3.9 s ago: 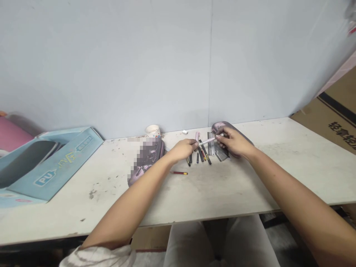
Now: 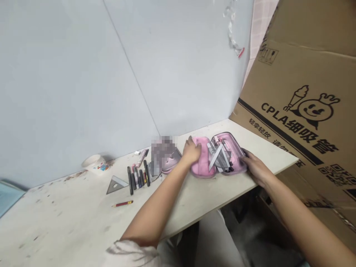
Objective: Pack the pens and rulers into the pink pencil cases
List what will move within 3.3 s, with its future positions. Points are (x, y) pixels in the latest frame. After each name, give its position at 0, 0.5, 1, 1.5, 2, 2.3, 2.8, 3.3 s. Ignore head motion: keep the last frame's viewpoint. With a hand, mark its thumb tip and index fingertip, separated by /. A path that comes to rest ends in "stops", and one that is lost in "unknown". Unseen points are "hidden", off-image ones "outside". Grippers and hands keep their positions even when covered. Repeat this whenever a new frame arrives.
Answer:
shiny pink pencil case: (217, 156) (217, 127) (191, 140) (210, 118) (167, 145) (174, 149) (191, 159) (233, 143)
bunch of pens and rulers: (221, 155) (224, 139) (190, 161) stops
left hand: (207, 144)/(201, 140) (225, 118)/(218, 106) (194, 143)/(192, 137) (191, 139)/(192, 135) (157, 137)/(169, 136) unknown
right hand: (239, 157)/(237, 147) (233, 132)/(226, 111) (195, 148)/(190, 136) (242, 115)/(236, 96) (193, 143)/(184, 147) (165, 170)/(172, 176) (226, 140)/(238, 148) (242, 142)/(245, 131)

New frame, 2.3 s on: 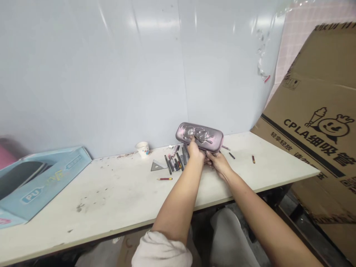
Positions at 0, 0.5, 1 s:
shiny pink pencil case: (214, 137) (230, 141) (258, 144)
right hand: (205, 151)/(207, 158) (256, 134)/(264, 141) (266, 143)/(268, 136)

